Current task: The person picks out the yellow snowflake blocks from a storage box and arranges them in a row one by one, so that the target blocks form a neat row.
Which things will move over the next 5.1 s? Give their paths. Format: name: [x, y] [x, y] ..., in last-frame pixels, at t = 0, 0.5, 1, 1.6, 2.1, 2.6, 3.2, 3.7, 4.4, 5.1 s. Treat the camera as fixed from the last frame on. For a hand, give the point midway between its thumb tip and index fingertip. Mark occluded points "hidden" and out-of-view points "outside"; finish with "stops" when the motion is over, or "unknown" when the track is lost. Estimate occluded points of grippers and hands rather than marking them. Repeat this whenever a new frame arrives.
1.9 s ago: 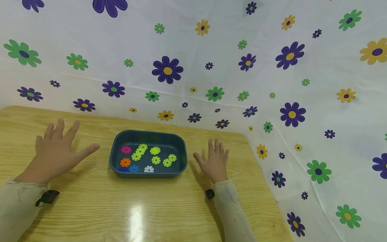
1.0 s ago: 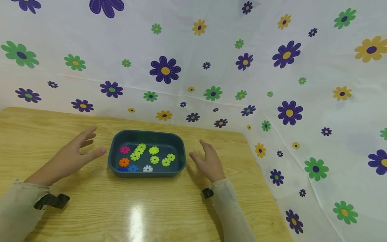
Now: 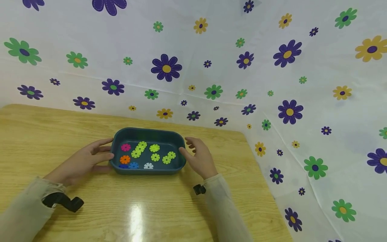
yellow snowflake block: [155, 157] [155, 157] [155, 157] [154, 157] [154, 158] [153, 156] [156, 146] [183, 141] [190, 157] [190, 157]
right hand: [184, 142] [165, 139] [158, 152] [157, 156] [157, 158] [158, 154] [160, 144] [187, 139] [193, 153] [194, 153]

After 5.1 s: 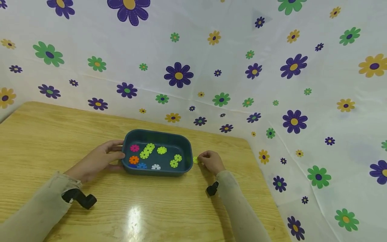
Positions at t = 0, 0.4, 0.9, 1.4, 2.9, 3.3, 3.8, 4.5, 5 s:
right hand: [200, 157] [201, 156] [201, 151] [193, 146] [152, 151] [148, 152] [148, 156] stops

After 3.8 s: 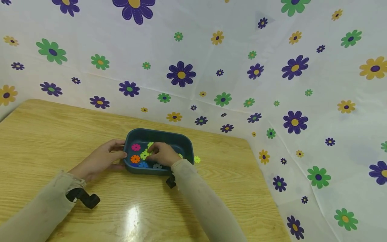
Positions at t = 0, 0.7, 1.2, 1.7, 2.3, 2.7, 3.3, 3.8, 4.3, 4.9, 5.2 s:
yellow snowflake block: [145, 155] [144, 156] [143, 156] [142, 158] [142, 156] [144, 152] [182, 144] [207, 159] [204, 160] stops
right hand: [149, 155] [150, 157] [151, 157] [147, 157] [149, 156] [151, 152] [187, 143] [210, 156] [207, 158] stops

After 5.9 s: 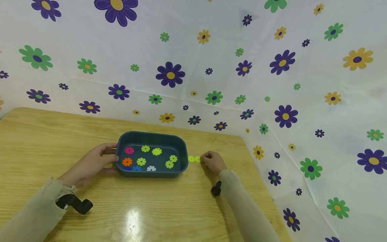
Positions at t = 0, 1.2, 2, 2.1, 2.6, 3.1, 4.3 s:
yellow snowflake block: [157, 152] [157, 152] [156, 152] [156, 152] [154, 153] [150, 156] [149, 157]
right hand: [203, 157] [173, 141] [160, 150] [160, 150] [158, 152] [157, 154] [156, 156]

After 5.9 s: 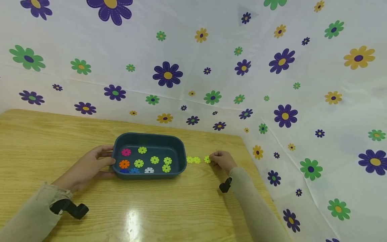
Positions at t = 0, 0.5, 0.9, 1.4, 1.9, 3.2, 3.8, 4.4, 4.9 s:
right hand: [210, 156] [207, 157] [207, 158] [207, 157] [195, 150] [157, 158] stops

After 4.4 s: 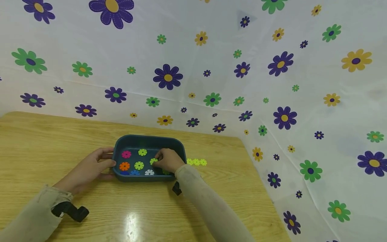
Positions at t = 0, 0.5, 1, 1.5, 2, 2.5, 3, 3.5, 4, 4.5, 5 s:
yellow snowflake block: [154, 162] [154, 161] [153, 161] [170, 149] [209, 156] [210, 162] stops
right hand: [156, 161] [157, 161] [156, 158] [173, 146] [210, 154] [212, 159] [211, 160] [214, 152] [193, 149] [175, 152] [154, 158]

